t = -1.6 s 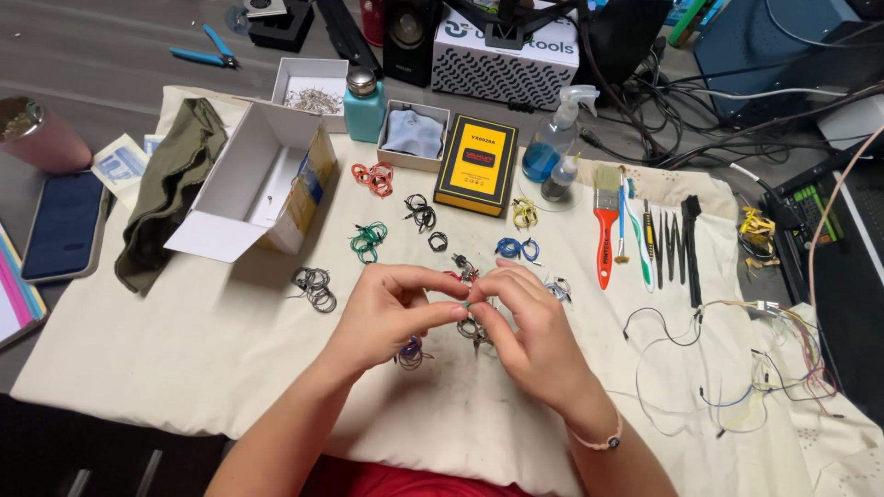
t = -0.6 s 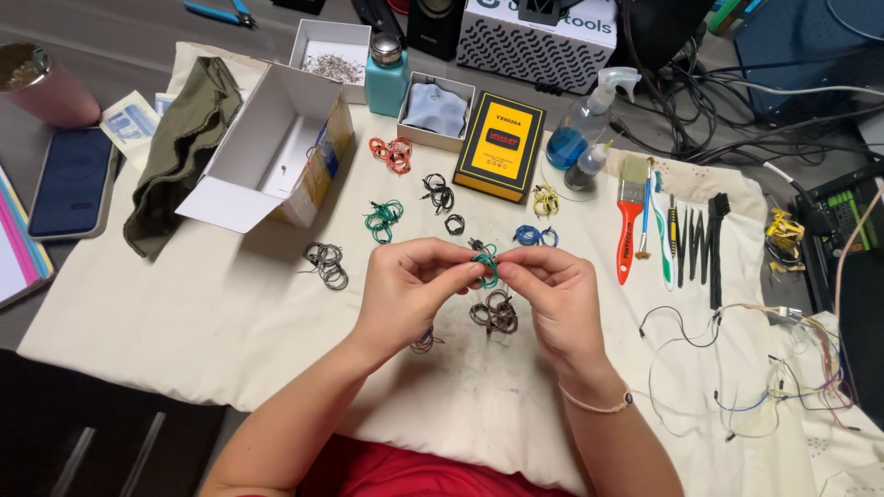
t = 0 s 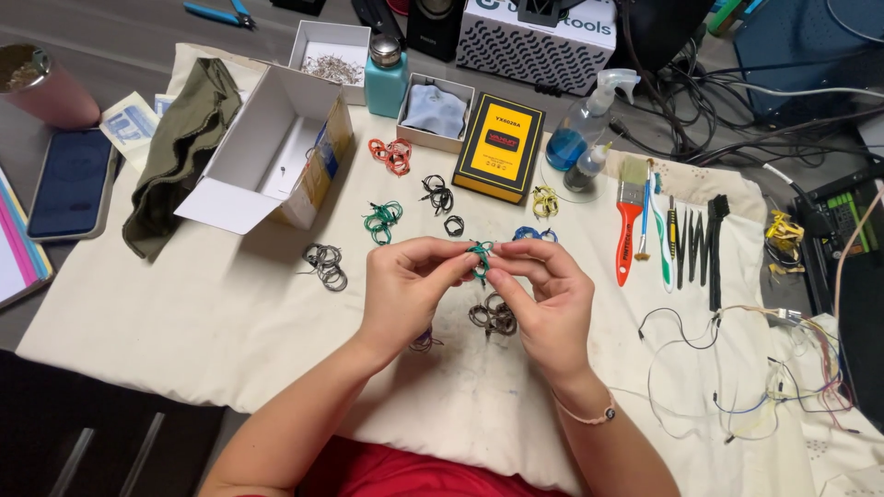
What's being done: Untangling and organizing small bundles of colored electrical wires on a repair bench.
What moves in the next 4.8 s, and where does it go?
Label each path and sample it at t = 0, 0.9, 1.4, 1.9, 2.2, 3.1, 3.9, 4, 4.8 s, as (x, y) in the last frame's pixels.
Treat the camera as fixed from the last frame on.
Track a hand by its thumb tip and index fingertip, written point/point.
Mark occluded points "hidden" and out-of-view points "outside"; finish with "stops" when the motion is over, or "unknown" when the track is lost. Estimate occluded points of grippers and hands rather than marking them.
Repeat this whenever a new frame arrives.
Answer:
left hand: (473, 258)/(474, 243) (480, 254)/(479, 241) (478, 249)/(474, 235) (483, 249)/(480, 236) (470, 241)/(470, 230) (480, 243)/(475, 233) (471, 242)/(472, 237) (475, 245)/(477, 242) (481, 250)/(481, 238)
right hand: (488, 273)/(504, 248) (486, 274)/(516, 276) (476, 264)/(483, 251) (490, 257)/(491, 251) (501, 257)/(501, 254) (497, 255)/(489, 243) (489, 268)/(484, 235) (487, 271)/(487, 237) (499, 247)/(489, 240)

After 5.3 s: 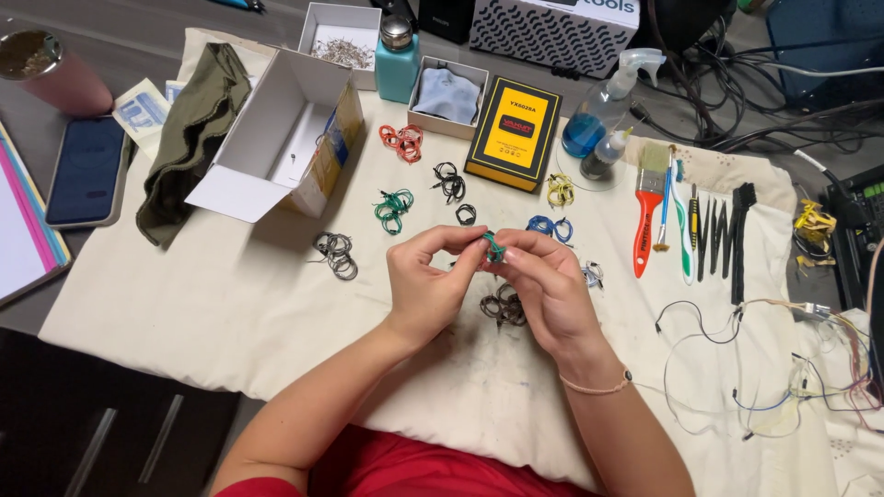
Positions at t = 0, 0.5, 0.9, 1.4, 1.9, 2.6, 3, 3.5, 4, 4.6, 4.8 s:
green wire coil: (493, 248) (493, 251) (496, 243) (492, 238) (497, 236) (453, 268) (455, 280) (397, 220) (388, 217) stops
tangle of multicolored wires: (807, 358) (807, 358) (807, 358) (807, 358) (807, 358) (807, 358) (807, 358) (807, 358) (807, 358) (807, 358) (826, 370)
left hand: (481, 240)/(486, 229) (483, 244)/(489, 232) (487, 247)/(486, 235) (488, 238)/(487, 224) (493, 241)/(490, 229) (449, 271)/(457, 262) (454, 281)/(463, 266) (393, 216)/(394, 209) (415, 203)/(414, 187) (489, 262)/(488, 248) (586, 333)/(590, 315)
right hand: (502, 251)/(494, 243) (471, 274)/(491, 262) (508, 241)/(511, 234) (527, 231)/(527, 224) (512, 240)/(509, 227) (461, 282)/(462, 263) (463, 293)/(456, 287) (480, 258)/(477, 228) (518, 350)/(524, 310) (777, 333)/(772, 307) (737, 317)/(734, 299)

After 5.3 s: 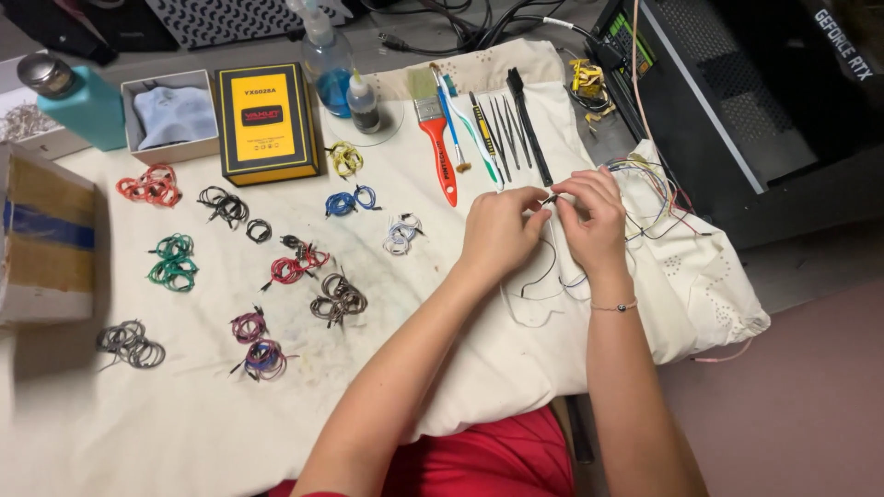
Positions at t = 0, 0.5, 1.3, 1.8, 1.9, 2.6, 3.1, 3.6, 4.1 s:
white jumper wire: (508, 297) (513, 298) (516, 198) (333, 291) (316, 276) (206, 326) (256, 304) (279, 378) (188, 311)
black jumper wire: (550, 251) (540, 264) (478, 219) stops
tangle of multicolored wires: (642, 207) (635, 210) (622, 216) stops
left hand: (543, 213)/(547, 197) (538, 209)/(543, 200) (523, 192)/(523, 176) (305, 306)/(321, 287) (307, 344)/(323, 284) (180, 311)/(194, 290) (134, 304)/(176, 279) (270, 399)/(301, 373) (156, 328)/(202, 317)
right hand: (556, 196)/(554, 188) (551, 196)/(545, 185) (553, 206)/(542, 183) (391, 252)/(375, 254) (334, 250)/(321, 255) (255, 352)/(254, 348) (332, 339)/(321, 337) (302, 396)/(294, 386) (233, 334)/(215, 337)

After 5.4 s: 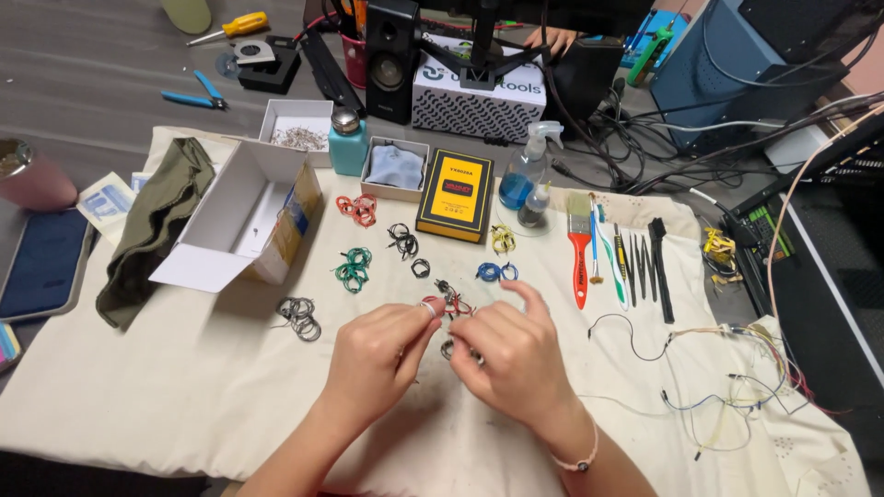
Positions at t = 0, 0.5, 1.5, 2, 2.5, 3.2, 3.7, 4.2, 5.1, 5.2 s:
white jumper wire: (432, 311) (449, 351) (446, 312) (442, 307) (444, 308) (451, 306) (447, 299) (444, 297) (450, 298) (494, 287)
left hand: (434, 323)/(438, 319) (456, 362)/(464, 378) (443, 315)/(445, 303) (435, 308)/(438, 302) (438, 308)/(442, 306) (438, 300)/(443, 302) (441, 308)/(448, 296) (443, 303)/(448, 291) (436, 290)/(439, 278) (429, 286)/(427, 267)
right hand: (458, 333)/(456, 335) (453, 341)/(441, 341) (453, 304)/(449, 295) (442, 320)/(460, 287) (452, 306)/(438, 298) (451, 322)/(466, 294) (459, 295)/(456, 292) (454, 291)/(447, 282) (469, 292)/(465, 298) (503, 284)/(499, 285)

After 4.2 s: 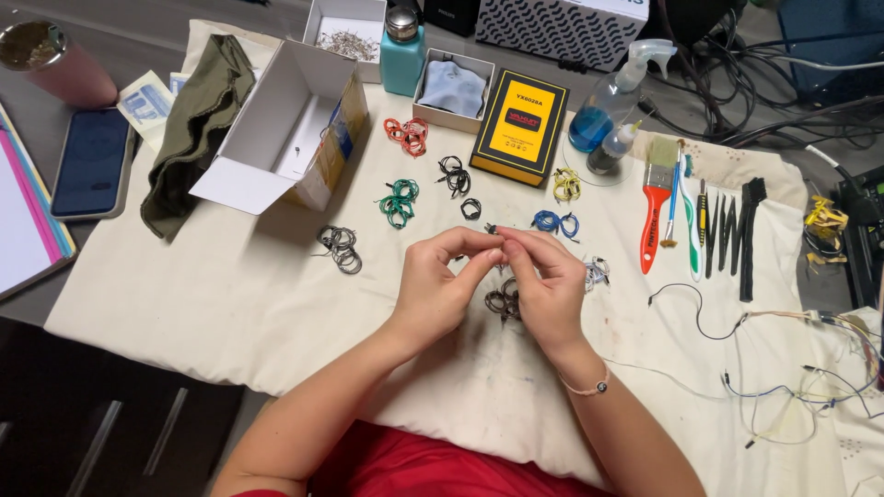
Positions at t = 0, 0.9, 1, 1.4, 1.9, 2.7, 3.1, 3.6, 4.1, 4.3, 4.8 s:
white jumper wire: (500, 246) (508, 248) (554, 240) (595, 266) (598, 260) (589, 258) stops
black jumper wire: (699, 302) (699, 302) (699, 302) (699, 302) (699, 302) (699, 302) (699, 302) (699, 302) (699, 302) (699, 302) (717, 325)
tangle of multicolored wires: (805, 366) (805, 366) (805, 366) (805, 366) (805, 366) (805, 366) (815, 368) (812, 371) (823, 367) (812, 362) (825, 366)
long thin grey wire: (663, 374) (663, 374) (663, 374) (663, 374) (663, 374) (663, 374) (720, 389) (706, 373) (695, 399) (700, 403) (658, 317)
left hand: (499, 253)/(507, 240) (495, 237)/(500, 224) (488, 232)/(487, 210) (488, 231)/(489, 228) (490, 236)/(492, 240) (621, 382)/(632, 363) (676, 382)/(663, 382) (631, 356)/(602, 353) (613, 385)/(597, 373) (622, 407)/(608, 397) (701, 317)/(710, 312)
right hand: (510, 239)/(504, 229) (527, 243)/(521, 248) (565, 237)/(559, 238) (607, 271)/(608, 272) (611, 265)/(616, 262) (834, 410)/(840, 383) (797, 394)/(802, 387) (828, 392)/(833, 392) (841, 409)/outside (803, 355)/(814, 348) (724, 325)/(728, 321)

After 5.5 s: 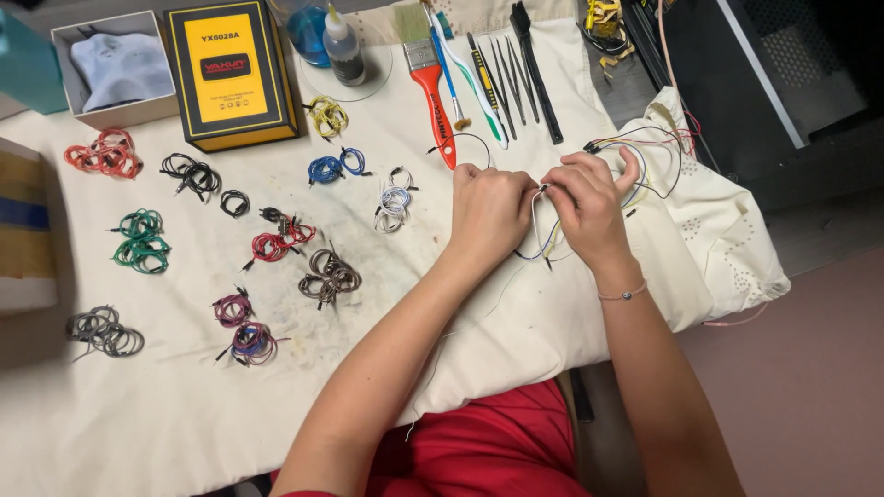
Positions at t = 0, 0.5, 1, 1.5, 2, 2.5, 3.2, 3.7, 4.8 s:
black jumper wire: (483, 144) (483, 144) (529, 153) (513, 138) (400, 196) (234, 220) (281, 190) (273, 233) (242, 239)
left hand: (529, 192)/(529, 195) (525, 192)/(528, 194) (524, 156)/(533, 148) (523, 143)/(535, 131) (373, 204)/(376, 198) (219, 227)/(252, 242) (270, 202)/(295, 187) (287, 276)/(313, 276) (277, 246)/(308, 244)
right hand: (543, 183)/(543, 183) (547, 182)/(548, 181) (603, 153)/(604, 136) (549, 185)/(569, 131) (430, 180)/(429, 210) (275, 171)/(273, 199) (358, 191)/(348, 192) (315, 140)/(308, 136) (272, 223)/(268, 226)

